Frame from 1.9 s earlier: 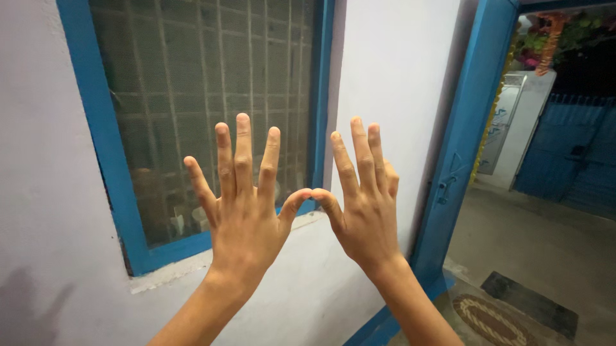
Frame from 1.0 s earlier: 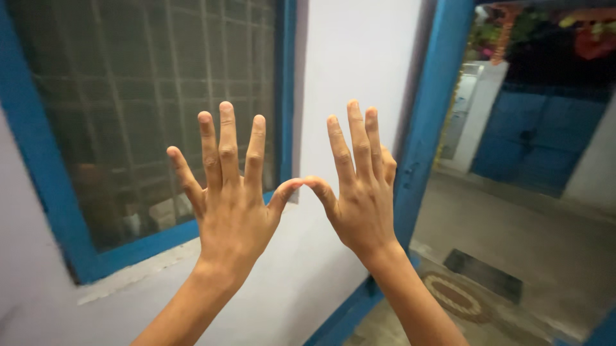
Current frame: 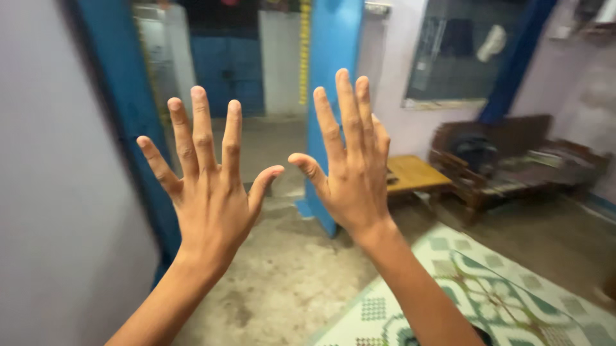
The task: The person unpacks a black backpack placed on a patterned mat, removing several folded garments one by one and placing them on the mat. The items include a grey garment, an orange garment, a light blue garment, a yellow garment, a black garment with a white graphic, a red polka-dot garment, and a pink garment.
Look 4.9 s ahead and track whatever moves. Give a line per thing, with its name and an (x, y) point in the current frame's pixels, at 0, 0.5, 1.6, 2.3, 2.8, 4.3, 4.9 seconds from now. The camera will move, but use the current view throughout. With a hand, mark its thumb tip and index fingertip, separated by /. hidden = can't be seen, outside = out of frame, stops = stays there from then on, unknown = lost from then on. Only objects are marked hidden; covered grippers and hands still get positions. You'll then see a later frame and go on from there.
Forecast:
black backpack with white logo: hidden (429, 332) (429, 332) (429, 332) (429, 332) outside outside
left hand: (284, 167)/(232, 103) (459, 186)/(423, 112) outside outside (534, 231)/(513, 208) outside outside
right hand: (288, 161)/(320, 92) (497, 182)/(567, 109) outside outside (558, 201)/(566, 166) outside outside

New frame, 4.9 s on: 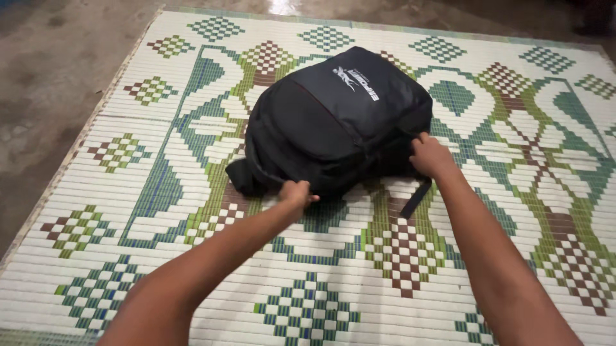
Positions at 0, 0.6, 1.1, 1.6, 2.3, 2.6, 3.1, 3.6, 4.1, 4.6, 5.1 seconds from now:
black backpack with white logo: (335, 123) (368, 130) (363, 137) (366, 131) (365, 129) (362, 130) (361, 130) (360, 132) (356, 131) (354, 131) (357, 121)
left hand: (304, 185)/(306, 194) (407, 197)/(410, 204) (339, 167)/(346, 158) (334, 143)/(336, 129) (335, 172)/(334, 137) (334, 173)/(332, 138) (327, 169)/(329, 138) (347, 158)/(331, 170) (336, 164)/(330, 165) (309, 149)/(306, 144) (302, 100)/(295, 100)
right hand: (414, 158)/(417, 149) (432, 149)/(429, 139) (433, 151)/(433, 143) (430, 138)/(432, 133) (428, 111)/(427, 102) (429, 117)/(428, 117) (425, 158)/(422, 158) (354, 185)/(357, 184) (330, 177)/(342, 172) (360, 150)/(360, 147) (366, 103)/(369, 94)

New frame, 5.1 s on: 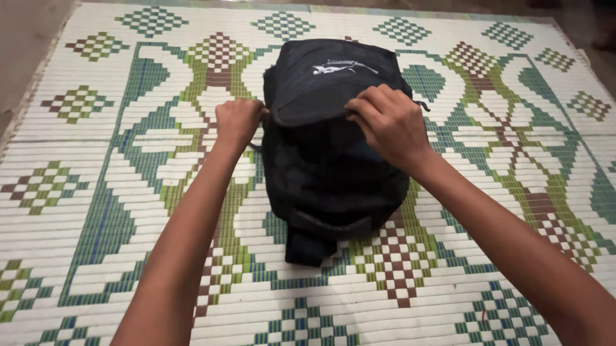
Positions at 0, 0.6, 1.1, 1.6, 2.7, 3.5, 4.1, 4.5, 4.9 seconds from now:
black backpack with white logo: (337, 135) (335, 146) (338, 155) (345, 152) (346, 161) (335, 151) (335, 151) (333, 152) (341, 147)
grey garment: hidden hidden (332, 138) (334, 140) (289, 142) (91, 161) (136, 196) (134, 202) (134, 202)
left hand: (267, 112)/(259, 113) (288, 143)/(276, 133) (331, 162)/(318, 131) (321, 132)/(309, 150) (242, 135)/(246, 137) (84, 177)/(76, 167) (171, 213)/(175, 223) (266, 176)/(274, 182) (311, 144)/(309, 147)
right hand: (350, 117)/(353, 107) (359, 100)/(374, 95) (365, 153)/(344, 116) (371, 142)/(349, 108) (349, 155)/(352, 113) (305, 199)/(320, 187) (288, 204)/(289, 179) (349, 160)/(353, 156) (377, 120)/(370, 111)

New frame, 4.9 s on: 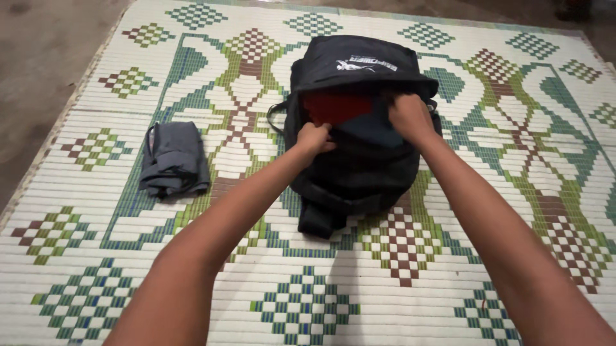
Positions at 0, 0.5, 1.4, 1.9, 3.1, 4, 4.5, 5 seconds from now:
orange garment: (337, 108) (345, 99) (332, 120) (300, 172) (145, 129) (190, 161) stops
light blue garment: (373, 130) (373, 130) (373, 130) (373, 130) (373, 130) (373, 130) (373, 130) (363, 123)
left hand: (329, 125)/(327, 129) (323, 118)/(320, 100) (319, 131)/(319, 128) (266, 159)/(266, 152) (154, 130)/(149, 123) (256, 168)/(254, 164) (303, 152)/(323, 125) (326, 115)/(341, 79)
right hand: (392, 103)/(386, 95) (385, 102)/(380, 82) (373, 125)/(375, 107) (343, 176)/(354, 155) (270, 193)/(269, 166) (321, 192)/(324, 164) (370, 131)/(366, 114) (373, 154)/(376, 129)

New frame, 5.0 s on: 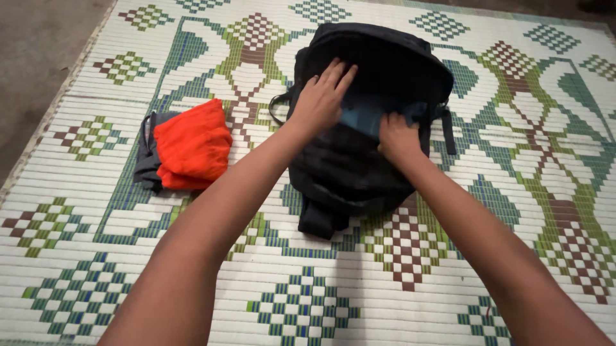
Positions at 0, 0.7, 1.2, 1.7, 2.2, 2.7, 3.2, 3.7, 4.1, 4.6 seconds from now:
black backpack with white logo: (364, 119) (361, 120) (363, 124) (364, 132) (364, 132) (363, 134) (365, 135) (354, 144) stops
light blue garment: (373, 115) (367, 114) (361, 133) (362, 152) (360, 181) (372, 164) (365, 151) (275, 162) (217, 148) (211, 148)
left hand: (334, 105)/(352, 66) (318, 126)/(347, 102) (307, 148)/(322, 111) (315, 125)/(301, 125) (335, 147)/(304, 131) (353, 141)/(312, 125) (340, 115)/(302, 103) (250, 103)/(243, 88) (182, 74)/(180, 55) (194, 42)/(198, 50)
right hand: (383, 148)/(387, 121) (382, 122)/(383, 120) (373, 146)/(380, 138) (356, 172)/(357, 156) (341, 178)/(356, 160) (385, 119)/(389, 96) (395, 88)/(396, 116) (353, 159)/(351, 154) (262, 82)/(268, 85) (230, 66)/(233, 59)

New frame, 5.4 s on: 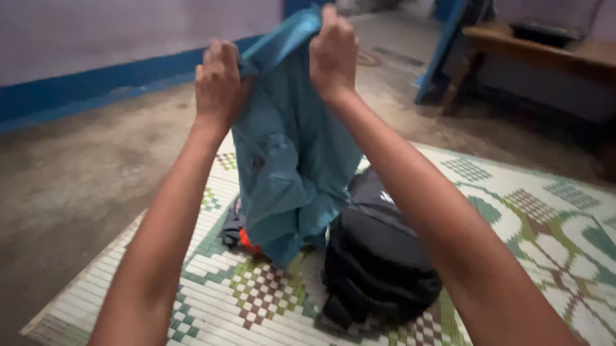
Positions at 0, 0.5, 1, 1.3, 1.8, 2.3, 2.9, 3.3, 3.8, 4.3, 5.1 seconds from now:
grey garment: (232, 226) (232, 226) (232, 226) (232, 226) (232, 226) (232, 226) (232, 226) (232, 226) (232, 226) (232, 226) (253, 196)
orange garment: (248, 240) (248, 240) (248, 240) (248, 240) (263, 207) (256, 168) (277, 171) (225, 154) (193, 240) (179, 232) (179, 232)
light blue garment: (287, 144) (203, 152) (136, 175) (160, 240) (162, 247) stops
left hand: (251, 75)/(230, 46) (24, 44)/(42, 48) (102, 88)/(21, 46) (152, 204)/(145, 170) (213, 237)/(214, 231) (229, 202)/(225, 201) (261, 147)/(271, 140) (183, 99)/(209, 97) (180, 205)/(173, 205) (252, 216)/(252, 216) (261, 214)/(259, 211)
right hand: (326, 40)/(325, 32) (216, 25)/(209, 17) (100, 40)/(93, 37) (213, 157)/(211, 155) (260, 230)/(274, 216) (281, 145)/(287, 154) (302, 103)/(295, 107) (255, 134)/(249, 133) (262, 209)/(268, 201) (278, 211)/(285, 204) (292, 215)/(298, 206)

